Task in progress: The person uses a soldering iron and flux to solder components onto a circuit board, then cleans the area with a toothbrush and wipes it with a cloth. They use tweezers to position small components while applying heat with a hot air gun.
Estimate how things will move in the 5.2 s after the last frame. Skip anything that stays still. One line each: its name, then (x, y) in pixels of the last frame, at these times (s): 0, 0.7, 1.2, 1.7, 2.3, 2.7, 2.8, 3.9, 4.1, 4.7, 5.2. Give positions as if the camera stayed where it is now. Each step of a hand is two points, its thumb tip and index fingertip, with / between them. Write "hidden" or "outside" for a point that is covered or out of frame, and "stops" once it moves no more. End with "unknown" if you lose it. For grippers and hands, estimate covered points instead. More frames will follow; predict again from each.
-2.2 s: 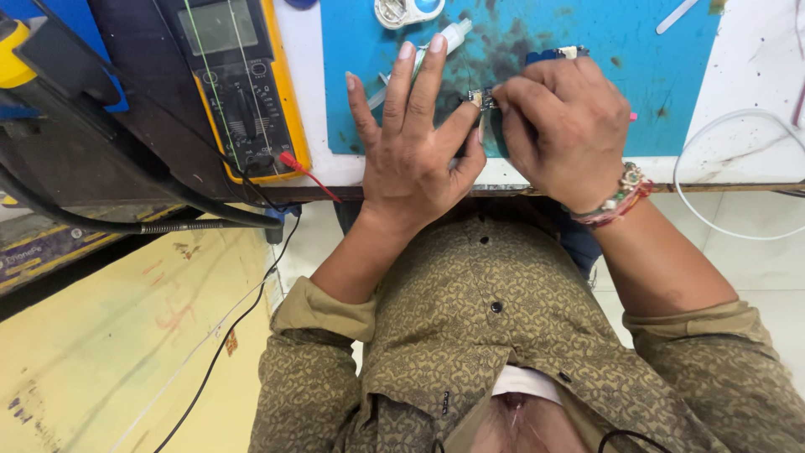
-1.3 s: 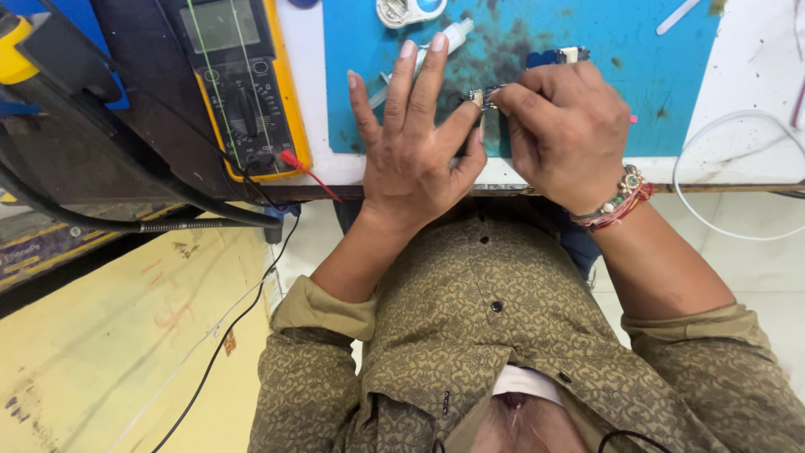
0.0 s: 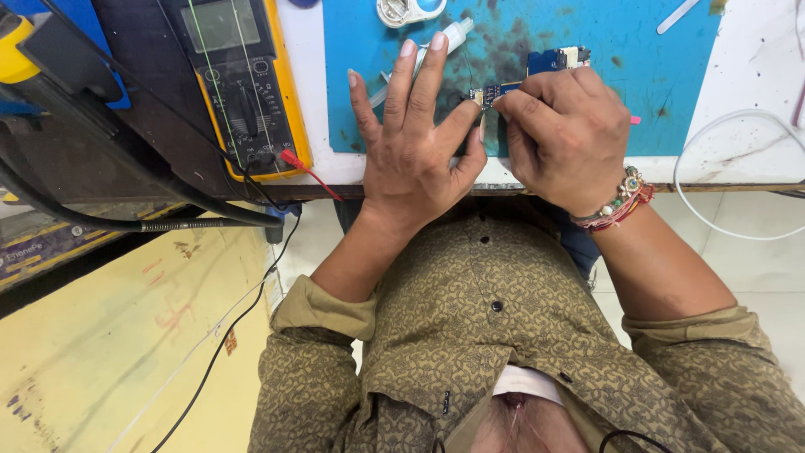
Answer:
pink-handled craft knife: (634, 120) (634, 121) (634, 120) (634, 124) (634, 124) (634, 126) (634, 125) (634, 124) (649, 89) (636, 75) (637, 82)
blue circuit board: (538, 64) (538, 66) (539, 67) (539, 68) (540, 67) (538, 68) (539, 67) (539, 62) (535, 61) (492, 97) (492, 97)
right hand: (520, 113)/(508, 108) (518, 113)/(507, 108) (516, 113)/(505, 111) (519, 115)/(508, 111) (518, 117)/(505, 107) (519, 115)/(509, 108) (519, 115)/(510, 108) (517, 102)/(510, 97) (535, 92)/(526, 83) (524, 103)/(509, 97) (521, 95)/(510, 92)

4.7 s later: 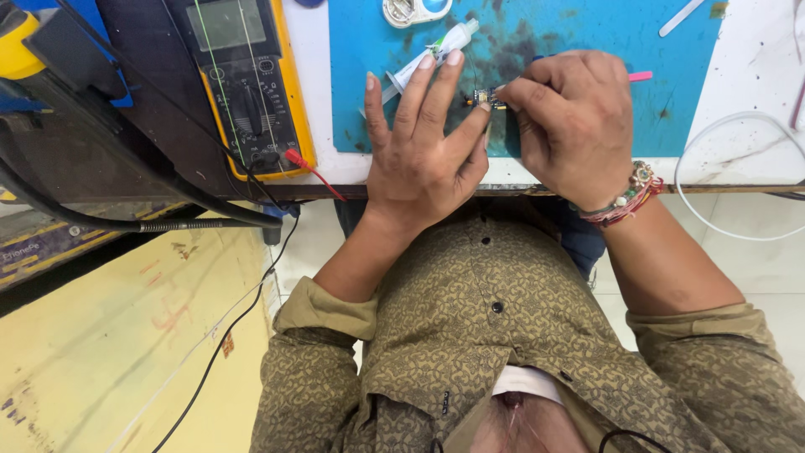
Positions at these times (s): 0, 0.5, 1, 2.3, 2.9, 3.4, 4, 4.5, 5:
pink-handled craft knife: (638, 77) (639, 83) (639, 80) (641, 102) (640, 103) (641, 105) (646, 109) (644, 110) (641, 100)

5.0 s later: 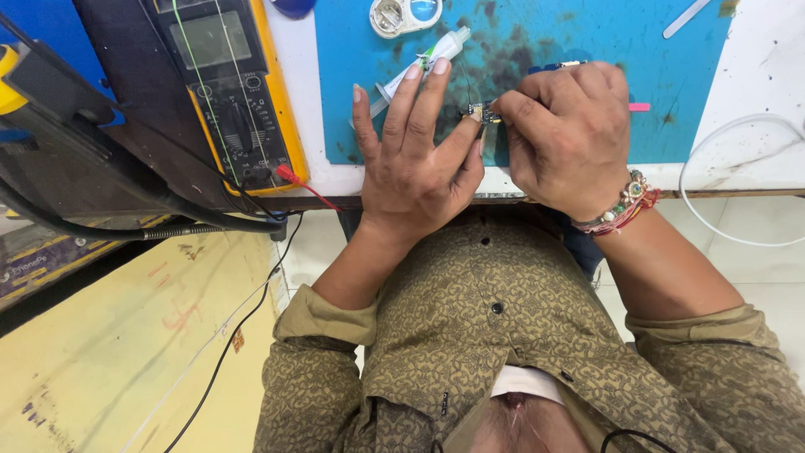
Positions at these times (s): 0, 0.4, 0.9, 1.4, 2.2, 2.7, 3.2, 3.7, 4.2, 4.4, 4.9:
pink-handled craft knife: (638, 107) (636, 106) (639, 112) (640, 116) (635, 115) (604, 153) (575, 188) (589, 112) (577, 123) (573, 127) (575, 133)
blue circuit board: (487, 112) (484, 112) (488, 112) (537, 75) (534, 78) (536, 98) (536, 98) (492, 111) (485, 112) (482, 112) (490, 108)
left hand: (473, 142)/(470, 124) (473, 143)/(471, 119) (472, 143)/(473, 120) (471, 144)/(469, 120) (470, 145)/(469, 119) (481, 163)/(485, 137) (474, 174)/(486, 165) (487, 147)/(469, 111) stops
right hand: (519, 121)/(503, 109) (517, 119)/(504, 110) (517, 113)/(508, 108) (518, 118)/(511, 113) (508, 125)/(504, 118) (508, 168)/(518, 166) (497, 201)/(511, 151) (511, 117)/(513, 93) (500, 123)/(503, 114) (497, 125)/(500, 115) (501, 130)/(500, 118)

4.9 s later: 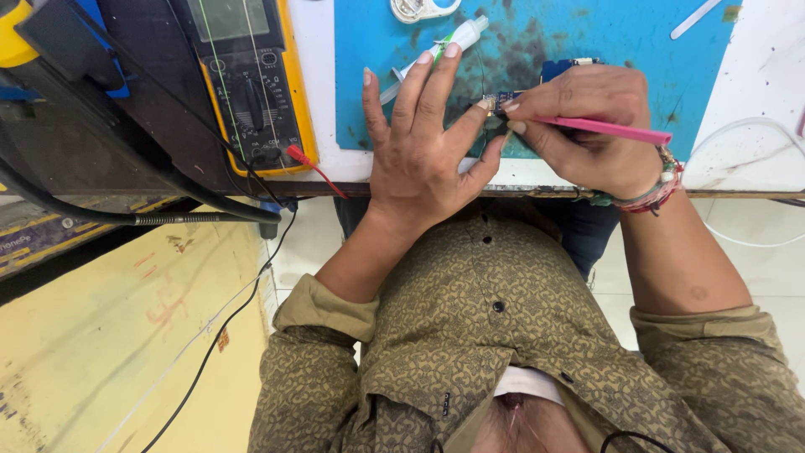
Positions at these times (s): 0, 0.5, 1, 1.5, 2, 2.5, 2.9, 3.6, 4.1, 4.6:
pink-handled craft knife: (589, 126) (594, 118) (586, 116) (590, 119) (622, 133) (601, 121) (591, 129) (588, 136) (590, 130) (589, 126)
blue circuit board: (506, 99) (508, 98) (552, 66) (552, 65) (550, 80) (509, 106) (504, 104) (508, 104) (506, 104) (502, 108)
right hand: (515, 121)/(516, 109) (516, 121)/(520, 112) (512, 115)/(513, 99) (517, 109)/(518, 95) (542, 115)/(557, 95) (521, 113)/(528, 97) (516, 124)/(520, 109) (515, 130)/(517, 118) (519, 125)/(520, 110) (521, 117)/(522, 104)

